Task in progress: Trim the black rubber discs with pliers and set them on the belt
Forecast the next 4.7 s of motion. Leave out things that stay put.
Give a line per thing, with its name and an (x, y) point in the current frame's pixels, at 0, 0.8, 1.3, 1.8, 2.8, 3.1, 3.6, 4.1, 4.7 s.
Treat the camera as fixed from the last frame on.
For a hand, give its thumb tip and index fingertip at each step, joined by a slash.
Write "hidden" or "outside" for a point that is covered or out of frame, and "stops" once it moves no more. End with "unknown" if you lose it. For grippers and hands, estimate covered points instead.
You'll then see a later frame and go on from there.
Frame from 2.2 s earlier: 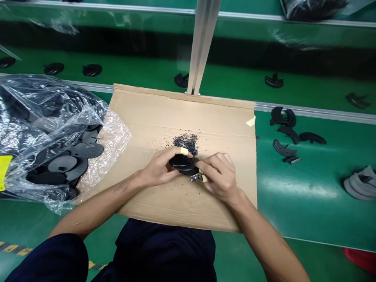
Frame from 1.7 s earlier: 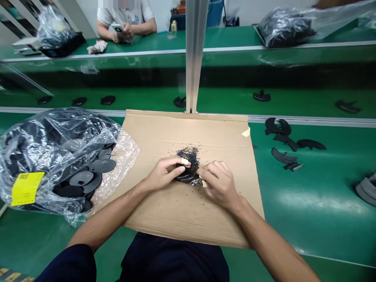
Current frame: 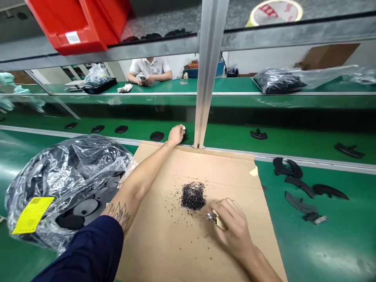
yellow-handled cutting pliers: (216, 219) (212, 215) (216, 214) (219, 215) (213, 224) (210, 223) (211, 229) (210, 229) (219, 205)
black curved piece: (184, 137) (189, 230) (195, 226) (198, 224) (193, 223) (192, 220) (188, 221) (187, 221) (182, 211)
black rubber disc: hidden hidden (129, 187) (191, 213) (189, 215) (189, 218) (184, 219) (183, 221) (182, 211)
left hand: (184, 131)/(186, 130) (140, 202)/(143, 200) (128, 191)/(129, 186) (191, 212)/(195, 196) (192, 214)/(194, 204) (191, 218)/(195, 212) (189, 226)/(192, 212) (189, 224)/(191, 219) (186, 213)/(187, 202)
right hand: (214, 209)/(207, 209) (194, 213)/(198, 210) (199, 208)/(204, 210) (202, 209)/(205, 210) (198, 214)/(197, 212) (197, 217)/(196, 215) (198, 221)/(195, 220) (196, 223)/(193, 220) (208, 208)/(208, 198)

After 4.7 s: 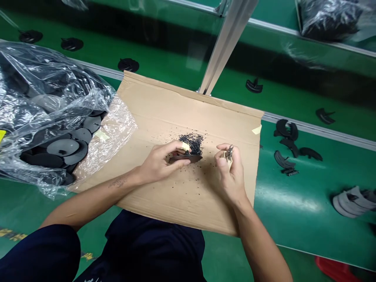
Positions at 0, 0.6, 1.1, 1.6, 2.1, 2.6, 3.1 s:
yellow-handled cutting pliers: (228, 156) (207, 164) (204, 165) (206, 163) (209, 161) (211, 179) (205, 166)
black curved piece: (187, 158) (186, 158) (186, 162) (186, 160) (185, 153) (193, 166) (194, 168)
black rubber disc: (185, 158) (185, 158) (184, 162) (184, 160) (183, 152) (191, 166) (193, 168)
left hand: (190, 160)/(191, 150) (191, 162)/(194, 156) (190, 164)/(193, 160) (191, 165)/(193, 158) (187, 152)/(188, 145) (184, 157)/(194, 157) (187, 161)/(194, 162)
right hand: (216, 158)/(215, 148) (202, 163)/(200, 151) (202, 165)/(196, 153) (204, 163)/(200, 153) (201, 162)/(201, 154) (200, 173)/(198, 167) (205, 164)/(200, 157)

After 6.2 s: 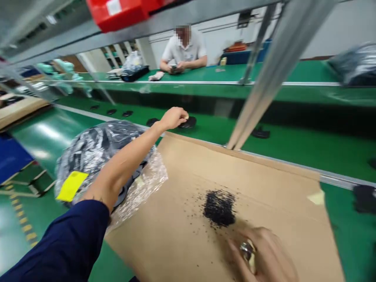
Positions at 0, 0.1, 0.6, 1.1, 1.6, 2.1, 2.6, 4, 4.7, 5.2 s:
yellow-handled cutting pliers: (248, 252) (250, 259) (225, 261) (205, 265) (210, 260) (298, 275) (243, 250) (257, 253) (256, 251) (265, 252)
black curved piece: (188, 122) (192, 127) (181, 131) stops
black rubber disc: (188, 122) (192, 127) (181, 131) stops
black curved piece: (261, 133) (261, 133) (261, 133) (270, 144) (280, 155) (242, 230) (210, 263) (231, 263) (225, 255) (231, 250)
black rubber disc: hidden hidden hidden hidden hidden hidden hidden (219, 233) (212, 213) (214, 219)
left hand: (185, 121)/(185, 123) (187, 124)/(188, 126) (222, 165)/(219, 166) (279, 155)/(272, 145) (289, 155)/(287, 147) (238, 214)/(246, 216) (140, 194)/(144, 194) (223, 232)/(233, 214) (211, 208)/(216, 194) (210, 220)/(210, 229)
right hand: (238, 241)/(235, 232) (238, 241)/(236, 232) (228, 251)/(221, 234) (208, 264)/(212, 249) (213, 262)/(210, 242) (269, 250)/(264, 221) (214, 243)/(220, 232) (236, 242)/(237, 239) (231, 239)/(235, 239) (240, 237)/(242, 239)

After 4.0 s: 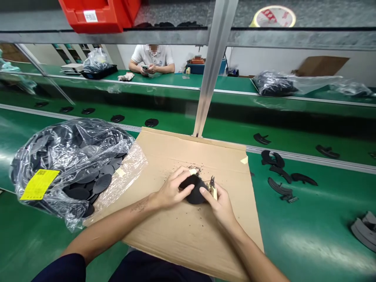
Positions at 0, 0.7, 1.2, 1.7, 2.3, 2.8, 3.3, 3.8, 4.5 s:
yellow-handled cutting pliers: (212, 188) (212, 188) (216, 187) (212, 189) (212, 188) (211, 191) (212, 193) (207, 196) (210, 202)
black rubber disc: (190, 186) (185, 176) (186, 177) (190, 185) (186, 182) (192, 186) (192, 186) (194, 189) (191, 193)
left hand: (193, 184)/(198, 172) (185, 171)/(187, 164) (184, 179)/(184, 184) (186, 181)/(195, 179) (187, 180)/(188, 174) (189, 181)/(186, 179) (190, 182)/(195, 179) (190, 190)/(198, 183) (192, 193)/(198, 186)
right hand: (200, 184)/(202, 188) (197, 185)/(201, 188) (202, 182)/(205, 186) (198, 186)/(202, 191) (199, 184)/(204, 190) (199, 186)/(201, 190) (199, 187)/(200, 190) (201, 192)/(198, 190) (203, 197)/(196, 194)

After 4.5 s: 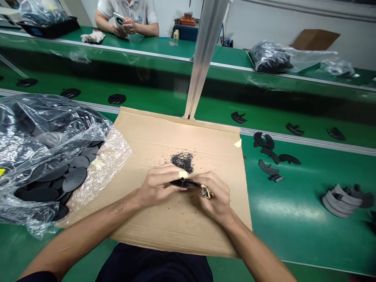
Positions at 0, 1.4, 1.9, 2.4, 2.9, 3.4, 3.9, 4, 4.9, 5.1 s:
yellow-handled cutting pliers: (205, 191) (205, 191) (203, 178) (197, 181) (197, 181) (199, 177) stops
black curved piece: (188, 184) (187, 182) (178, 172) (181, 181) (181, 181) (179, 180) (172, 165) (179, 167) (182, 178) (182, 179)
black rubber disc: (184, 183) (183, 181) (176, 172) (179, 181) (179, 181) (178, 180) (171, 164) (178, 166) (180, 178) (180, 179)
left hand: (185, 183)/(192, 176) (186, 185)/(194, 177) (184, 176)/(185, 170) (186, 184)/(188, 179) (186, 184)/(188, 179) (187, 184)/(190, 176) (176, 161)/(171, 157) (180, 167)/(172, 162) (182, 176)/(186, 173) (182, 178)/(186, 173)
right hand: (197, 185)/(190, 183) (193, 186)/(188, 183) (198, 174)/(192, 172) (194, 178)/(189, 172) (193, 178)/(189, 171) (199, 174)/(193, 173) (189, 182)/(193, 166) (190, 179)/(193, 166) (197, 174)/(193, 168) (198, 173)/(195, 169)

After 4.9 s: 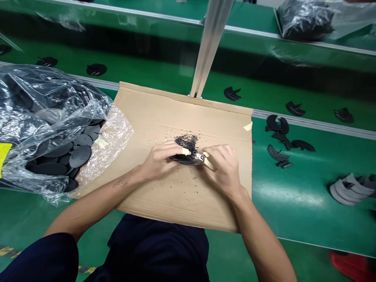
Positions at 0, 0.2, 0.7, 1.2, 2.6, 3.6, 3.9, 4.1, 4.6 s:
yellow-handled cutting pliers: (203, 159) (205, 159) (201, 162) (201, 163) (208, 156) (186, 168) (188, 169) (188, 168) (223, 149)
black curved piece: (187, 160) (187, 160) (187, 166) (187, 165) (188, 151) (159, 82) stops
black rubber disc: (185, 160) (185, 161) (186, 166) (186, 165) (187, 151) (159, 82) stops
black curved piece: (232, 94) (232, 94) (232, 94) (232, 94) (232, 94) (231, 93) (227, 97) (232, 97) (203, 151)
left hand: (187, 158)/(191, 155) (187, 159)/(191, 155) (187, 160)/(191, 161) (187, 162)/(192, 159) (180, 141)/(191, 142) (224, 100)/(226, 99) (227, 95)/(228, 98) (235, 92)/(238, 90) (205, 146)/(200, 141)
right hand: (203, 157)/(199, 151) (204, 155)/(201, 152) (203, 158)/(198, 154) (202, 158)/(197, 155) (204, 154)/(203, 149) (191, 166)/(192, 164) (196, 163)/(193, 164) (195, 163)/(191, 161) (209, 148)/(207, 137)

